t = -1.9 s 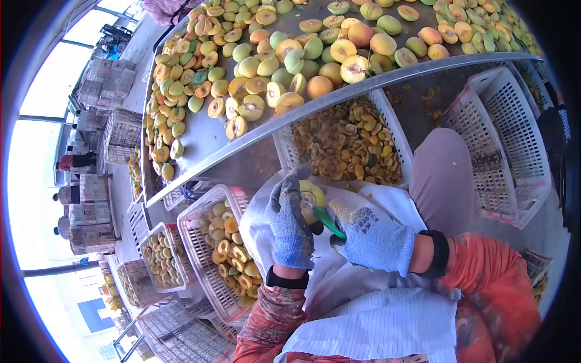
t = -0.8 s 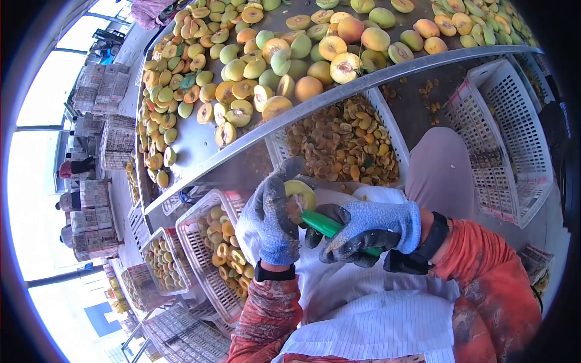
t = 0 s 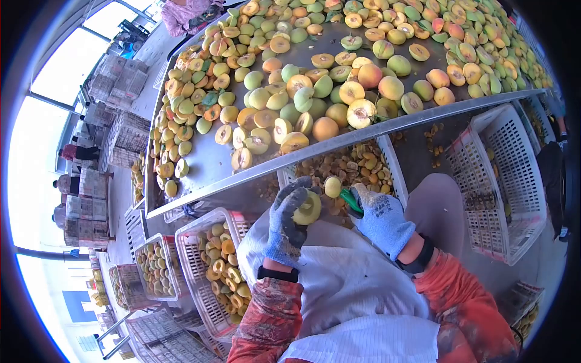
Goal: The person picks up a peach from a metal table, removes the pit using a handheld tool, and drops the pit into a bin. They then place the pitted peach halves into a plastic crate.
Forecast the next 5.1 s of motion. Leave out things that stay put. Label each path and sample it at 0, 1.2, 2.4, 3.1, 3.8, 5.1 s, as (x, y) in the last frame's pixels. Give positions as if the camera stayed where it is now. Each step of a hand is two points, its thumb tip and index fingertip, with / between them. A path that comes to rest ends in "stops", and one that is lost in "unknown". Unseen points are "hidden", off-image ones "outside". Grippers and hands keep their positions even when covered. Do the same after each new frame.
green-handled pitting tool: (350, 200) (332, 218) (348, 208) (350, 217) (334, 250) (333, 274)
yellow-orange peach half: (241, 159) (241, 159) (241, 159) (229, 197) (292, 231) (320, 265)
left hand: (296, 193)/(305, 183) (288, 174)/(313, 171) (198, 214)/(194, 207) (220, 188)/(233, 176) (300, 230)/(293, 205) (310, 248)/(313, 232)
right hand: (354, 208)/(356, 190) (337, 233)/(343, 212) (350, 221)/(352, 199) (349, 235)/(353, 212) (336, 266)/(341, 241) (336, 291)/(336, 262)

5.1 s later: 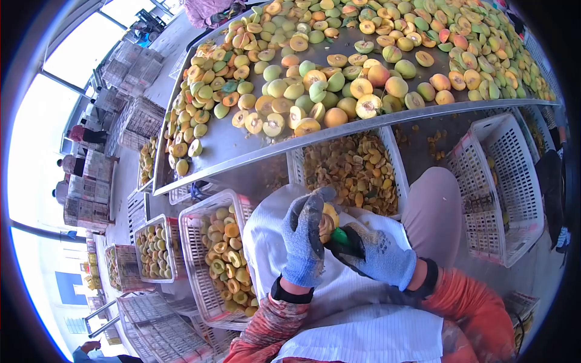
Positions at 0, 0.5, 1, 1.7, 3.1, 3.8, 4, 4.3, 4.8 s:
green-handled pitting tool: (339, 236) (341, 220) (343, 234) (338, 213) (347, 184) (321, 233) (325, 218) (357, 188) (383, 174)
yellow-orange peach half: (328, 221) (326, 208) (324, 211) (326, 180) (324, 189) (313, 203) (274, 215) hidden hidden
left hand: (320, 206)/(323, 194) (314, 192)/(319, 182) (306, 191)/(317, 186) (310, 164)/(318, 159) (319, 179)/(329, 176) (288, 182)/(313, 176) (248, 200)/(266, 190) (222, 243)/(219, 240) (306, 121)/(301, 113)
right hand: (340, 253)/(342, 224) (344, 238)/(347, 215) (344, 256)/(345, 225) (336, 239)/(339, 216) (344, 198)/(348, 179) (325, 243)/(324, 227) (318, 240)/(322, 228) (354, 206)/(354, 188) (382, 188)/(386, 168)

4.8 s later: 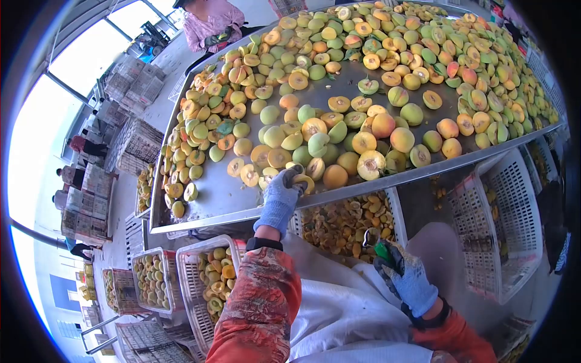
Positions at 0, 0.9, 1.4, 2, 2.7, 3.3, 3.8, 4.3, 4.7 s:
green-handled pitting tool: (381, 250) (333, 292) (332, 297) (339, 287) (337, 313) (358, 287) (347, 268) (356, 249) (356, 250)
orange peach half: (303, 184) (311, 283) (316, 285) (322, 286) (323, 274) (343, 255) (332, 234) hidden hidden
left hand: (304, 183)/(299, 172) (314, 280)/(309, 263) (297, 274)/(312, 261) (327, 281)/(331, 259) (307, 264)/(318, 247) (333, 234)/(350, 226) (316, 208)/(345, 214) (300, 242)/(297, 225) (220, 264)/(221, 255)
right hand: (378, 265)/(385, 243) (332, 310)/(343, 291) (328, 315)/(334, 299) (344, 301)/(354, 278) (342, 303)/(331, 316) (359, 279)/(342, 300) (345, 257)/(334, 276) (352, 248)/(345, 258) (353, 254)/(348, 261)

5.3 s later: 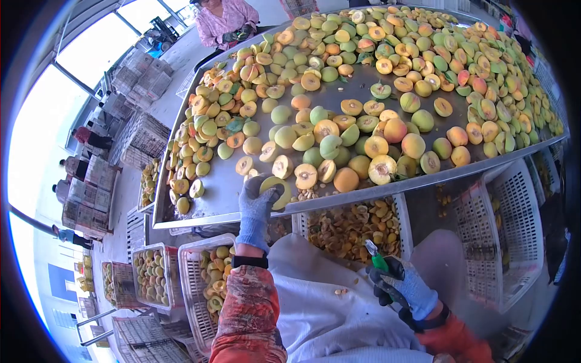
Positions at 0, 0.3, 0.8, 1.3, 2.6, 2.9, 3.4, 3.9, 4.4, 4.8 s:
green-handled pitting tool: (379, 260) (333, 282) (336, 311) (343, 313) (343, 316) (351, 316) (360, 291) (380, 239) (356, 266) (342, 286)
yellow-green peach half: (275, 191) (309, 270) (320, 305) (324, 302) (326, 287) (334, 282) (343, 253) (323, 220) (336, 269) (329, 269)
left hand: (276, 188)/(270, 177) (318, 277)/(307, 251) (311, 298)/(319, 281) (320, 296)/(320, 280) (309, 280)/(318, 263) (327, 267)/(336, 261) (337, 233)/(343, 231) (310, 203)/(327, 198) (326, 253)/(342, 245) (313, 251)/(335, 247)
right hand: (377, 273)/(375, 271) (336, 295)/(343, 270) (335, 326)/(345, 303) (337, 328)/(344, 306) (339, 341)/(348, 325) (345, 340)/(350, 328) (355, 311)/(349, 305) (366, 276)/(360, 259) (352, 281)/(360, 260) (344, 304)/(353, 279)

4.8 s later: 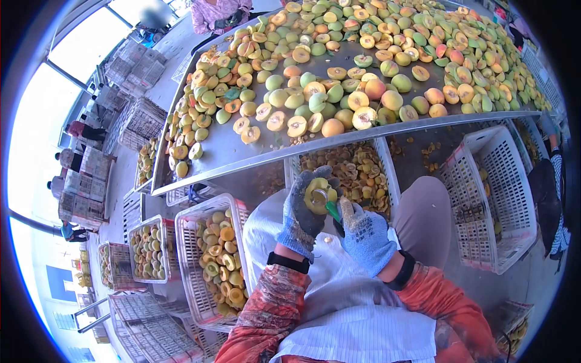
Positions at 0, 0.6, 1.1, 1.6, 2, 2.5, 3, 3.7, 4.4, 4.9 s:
green-handled pitting tool: (332, 211) (357, 191) (369, 186) (331, 181) (334, 217) (330, 231) (331, 216) (344, 236) (347, 232) (353, 218)
yellow-green peach half: (320, 196) (243, 220) hidden hidden hidden hidden hidden hidden hidden hidden
yellow-orange peach half: (251, 135) (251, 135) (252, 134) (279, 159) (312, 204) (313, 214) (315, 207) (325, 215) (331, 207) (336, 192)
left hand: (304, 174)/(324, 172) (233, 206)/(238, 201) (250, 132)/(235, 132) (268, 150)/(286, 143) (294, 182)/(320, 181) (300, 199)/(309, 185) (318, 209)/(314, 186) (320, 194)/(322, 192) (322, 185)/(325, 182) (323, 168)/(339, 174)
right hand: (337, 231)/(342, 202) (350, 206)/(356, 196) (363, 199)/(371, 177) (334, 193)/(338, 171) (329, 234)/(342, 220) (325, 250)/(327, 246) (331, 243)/(332, 235) (338, 260)/(340, 246) (341, 254)/(337, 243) (350, 233)/(336, 226)

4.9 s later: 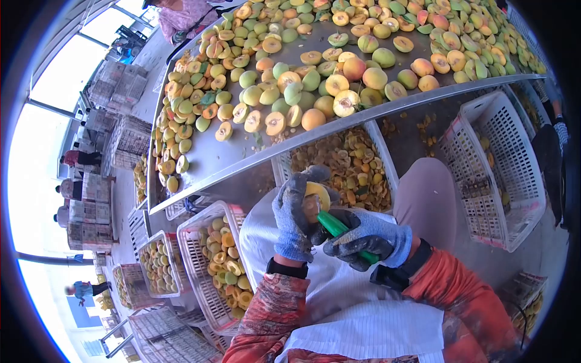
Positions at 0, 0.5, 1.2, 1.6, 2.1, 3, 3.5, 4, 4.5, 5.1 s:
green-handled pitting tool: (337, 228) (344, 179) (303, 229) (344, 194) (362, 184) (315, 230) (313, 253) (311, 242) (313, 253) (318, 252)
yellow-orange peach half: (315, 200) (277, 196) (291, 199) hidden hidden hidden hidden hidden hidden hidden
yellow-orange peach half: (275, 123) (275, 123) (275, 123) (275, 123) (280, 119) (286, 218) (279, 255) (288, 235) (291, 238) (300, 226)
left hand: (297, 176)/(319, 176) (254, 179)/(277, 169) (275, 183)/(291, 174) (214, 235)/(210, 229) (285, 124)/(271, 108) (275, 208)/(284, 187) (259, 237)/(284, 220) (277, 217)/(285, 204) (274, 218)/(287, 208) (301, 198)/(308, 198)
right hand: (334, 247)/(320, 237) (348, 190)/(349, 174) (301, 243)/(297, 222) (349, 204)/(350, 186) (361, 198)/(364, 173) (321, 249)/(327, 228) (315, 263)/(323, 252) (316, 259)/(317, 234) (312, 276)/(314, 244) (310, 278)/(306, 259)

